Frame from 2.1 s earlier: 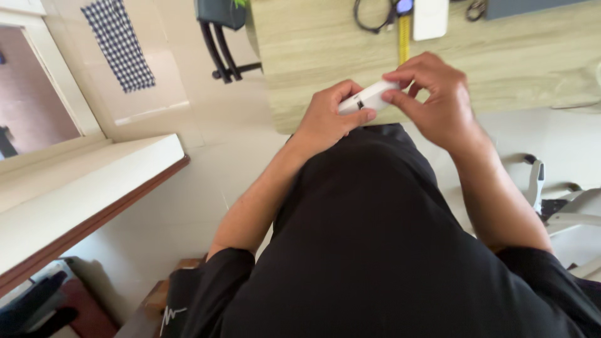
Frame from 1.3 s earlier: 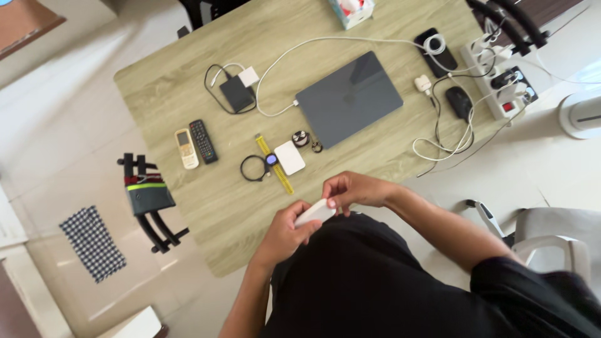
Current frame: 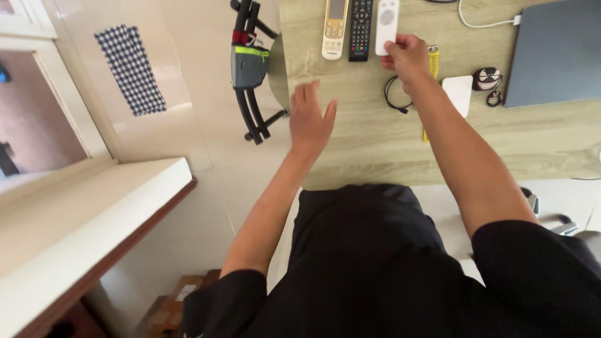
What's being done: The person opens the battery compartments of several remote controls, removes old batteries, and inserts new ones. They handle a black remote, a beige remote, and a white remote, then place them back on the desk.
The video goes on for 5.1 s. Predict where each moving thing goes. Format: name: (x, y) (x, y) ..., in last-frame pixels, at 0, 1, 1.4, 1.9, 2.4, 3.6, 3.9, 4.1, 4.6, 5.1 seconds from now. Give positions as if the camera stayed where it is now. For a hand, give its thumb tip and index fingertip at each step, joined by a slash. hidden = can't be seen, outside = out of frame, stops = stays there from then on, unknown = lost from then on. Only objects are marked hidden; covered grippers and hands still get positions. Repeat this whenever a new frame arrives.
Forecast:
beige remote: (334, 28) (335, 108) (346, 85) (350, 74) (365, 84) stops
white laptop charger with cable: (470, 23) (470, 23) (470, 23) (470, 23) (470, 23) (470, 23) (478, 3) outside outside outside
left hand: (334, 103)/(317, 81) (315, 117)/(325, 100) (328, 96)/(339, 75) (334, 95)/(345, 67) (412, 185)/(418, 173) (531, 50)/(538, 38) (513, 26)/(520, 14) (512, 20)/(520, 10) outside outside
right hand: (388, 42)/(388, 40) (390, 135)/(391, 132) (411, 148)/(411, 146) (413, 160)/(411, 164) (470, 199)/(466, 195) (565, 71)/(573, 41) (552, 57)/(560, 21) (547, 56)/(555, 18) (541, 68)/(557, 30) outside

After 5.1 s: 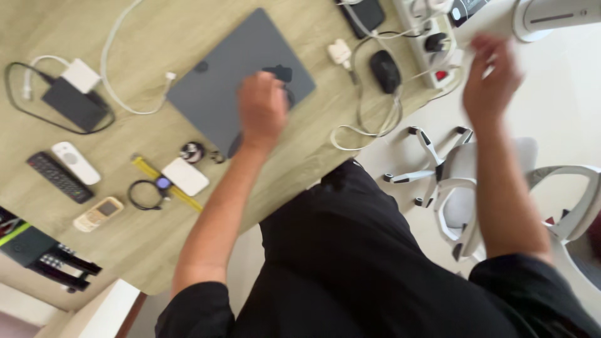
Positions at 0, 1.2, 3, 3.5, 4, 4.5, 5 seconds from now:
white laptop charger with cable: (105, 80) (127, 101) hidden hidden (133, 110) stops
left hand: (279, 94)/(278, 87) (411, 66)/(415, 39) (273, 83)/(275, 85) (265, 98)/(268, 100) (315, 109)/(312, 107) (384, 113)/(380, 113) (347, 56)/(329, 55)
right hand: (471, 53)/(468, 54) (427, 38)/(433, 19) unknown

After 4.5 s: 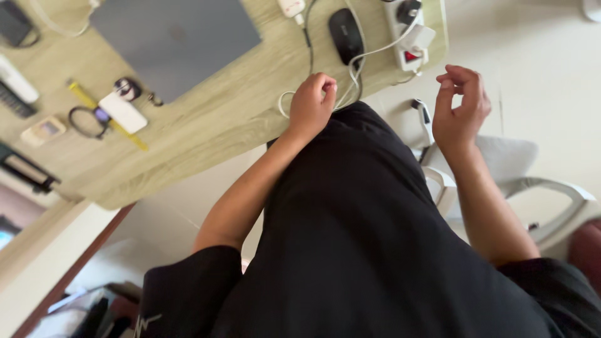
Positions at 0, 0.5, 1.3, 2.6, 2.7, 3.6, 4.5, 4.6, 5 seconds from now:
white earbud case: (292, 6) (301, 2) (295, 50) (277, 9) stops
black Venom earbud case with key ring: (128, 89) (128, 89) (128, 89) (128, 89) (128, 89) hidden (189, 95) (205, 90) (266, 69)
white USB charging cable: (282, 103) (282, 103) (282, 103) (319, 125) (326, 125) (264, 136) (256, 129) (258, 130) (280, 128)
black charging cable: (311, 52) (311, 52) (311, 96) (303, 51) stops
left hand: (333, 84)/(330, 83) (313, 4)/outside (294, 40)/(290, 42) (304, 53)/(293, 42) (310, 78)/(308, 75) (145, 108)/(119, 79) (175, 89)/(198, 74) (190, 83)/(214, 65) (260, 68)/(269, 43)
right hand: (447, 81)/(445, 70) (364, 113)/(362, 102) (308, 70)/(313, 72) (350, 96)/(346, 100) (345, 86)/(342, 91) (217, 128)/(217, 123) (238, 99)/(245, 98) (245, 96)/(252, 99) (289, 77)/(297, 83)

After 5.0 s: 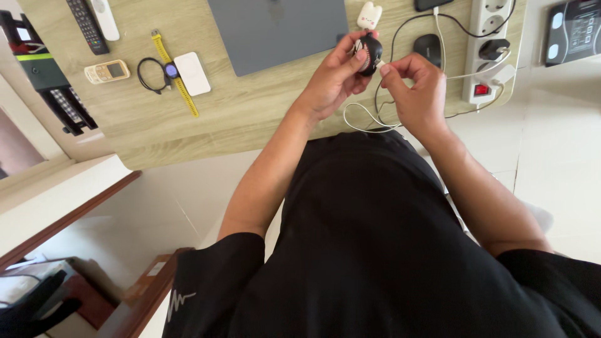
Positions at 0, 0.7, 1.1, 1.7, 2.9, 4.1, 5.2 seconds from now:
white earbud case: (369, 16) (369, 16) (369, 16) (369, 16) (322, 83) (187, 36) (178, 32)
black Venom earbud case with key ring: (367, 54) (392, 52) (390, 52) (396, 42) (369, 34) (391, 24) (391, 24)
left hand: (362, 51)/(373, 35) (395, 54)/(396, 37) (393, 57)/(396, 38) (383, 58)/(385, 15) (326, 92)/(317, 71) (168, 120)/(133, 91) (252, 115)/(250, 100)
right hand: (384, 67)/(387, 76) (403, 71)/(404, 79) (399, 70)/(399, 79) (398, 48)/(396, 45) (370, 22)/(383, 19) (189, 41)/(197, 35) (375, 114)/(371, 106)

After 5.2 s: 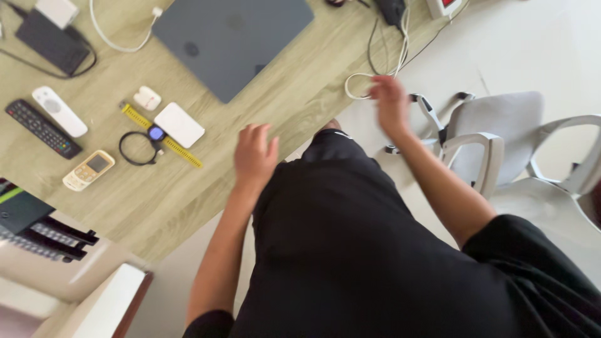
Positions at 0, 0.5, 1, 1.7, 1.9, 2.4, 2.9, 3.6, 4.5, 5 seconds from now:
black computer mouse: (391, 9) (391, 9) (391, 9) (391, 9) (391, 9) (391, 9) (391, 9) (404, 20) (408, 27) (374, 27)
white USB charging cable: (347, 88) (347, 88) (347, 88) (354, 75) (350, 70) (392, 38) (331, 83) (331, 68) (326, 109) (326, 109)
black charging cable: (370, 47) (370, 47) (370, 47) (370, 47) (370, 47) (370, 47) (370, 47) (370, 47) (435, 88) (409, 51)
white phone charging cable: (444, 1) (444, 1) outside outside outside outside outside outside outside outside
left hand: (276, 139)/(269, 126) (423, 68)/(422, 52) outside (436, 66)/(429, 51) (414, 46)/(405, 56) (401, 6)/outside (397, 43)/(398, 29) (385, 20)/(383, 5) outside/(420, 9) outside/(386, 6)
right hand: (379, 82)/(372, 77) (436, 35)/(440, 28) (471, 33)/(472, 34) (434, 36)/(429, 39) (423, 32)/(419, 30) (411, 24)/(420, 12) (417, 1)/(411, 4) (415, 33)/(430, 2) (440, 52)/(434, 58) (433, 69)/(431, 75)

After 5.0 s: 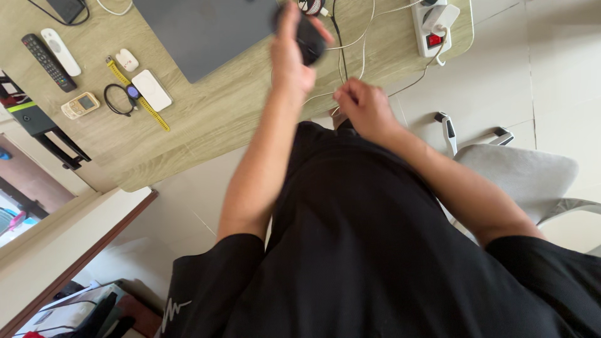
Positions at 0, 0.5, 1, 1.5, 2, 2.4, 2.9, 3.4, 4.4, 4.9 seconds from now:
black computer mouse: (302, 34) (289, 57) (278, 92) (207, 112) (164, 103) (167, 72) (169, 77) (154, 81) stops
white power bank: (152, 91) (152, 91) (152, 91) (152, 91) (152, 91) (152, 91) (155, 90) (135, 108) (277, 103) (284, 85)
black charging cable: (344, 66) (371, 101) (368, 55) (368, 55) (368, 55) (368, 55) (368, 55) (368, 55) (368, 55) (348, 75)
left hand: (291, 5)/(305, 17) (278, 40)/(292, 41) (270, 90)/(276, 81) (206, 121)/(205, 108) (160, 142)/(145, 125) (145, 146)/(132, 135) (146, 99)/(131, 74) (144, 129)/(107, 86) (271, 108)/(279, 106) (275, 91)/(288, 87)
right hand: (338, 94)/(341, 99) (372, 78)/(367, 63) outside (290, 57)/(291, 30) (163, 107)/(173, 96) (171, 75)/(173, 60) (175, 78)/(178, 66) (147, 114)/(155, 99) (379, 51)/(378, 33) (369, 55)/(370, 56)

